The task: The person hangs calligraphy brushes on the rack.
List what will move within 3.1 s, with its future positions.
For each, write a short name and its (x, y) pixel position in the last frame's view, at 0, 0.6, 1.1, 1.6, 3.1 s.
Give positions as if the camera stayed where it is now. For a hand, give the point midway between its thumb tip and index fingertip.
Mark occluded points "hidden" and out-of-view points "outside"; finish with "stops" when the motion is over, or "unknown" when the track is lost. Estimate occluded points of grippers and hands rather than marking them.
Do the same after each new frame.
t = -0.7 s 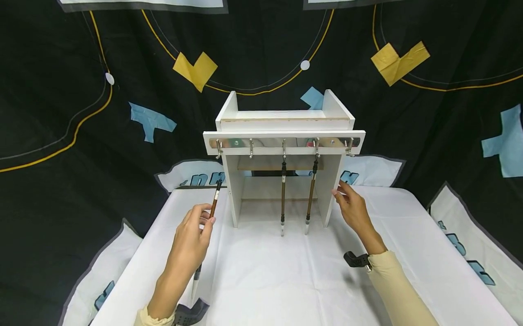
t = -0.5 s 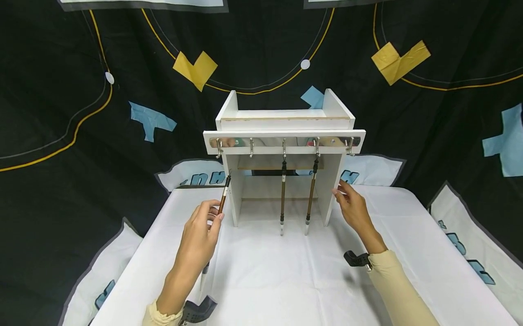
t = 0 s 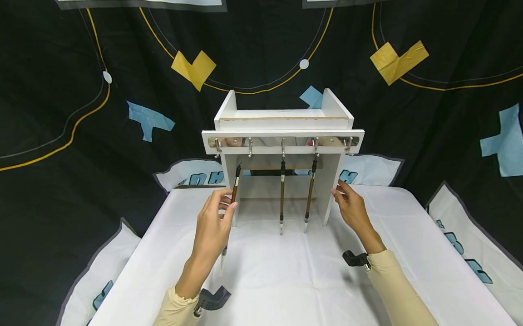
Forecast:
brown-handled calligraphy brush: (230, 215) (239, 208) (241, 204) (244, 200) (250, 194)
left hand: (229, 198) (237, 193) (239, 190) (241, 187) (245, 184)

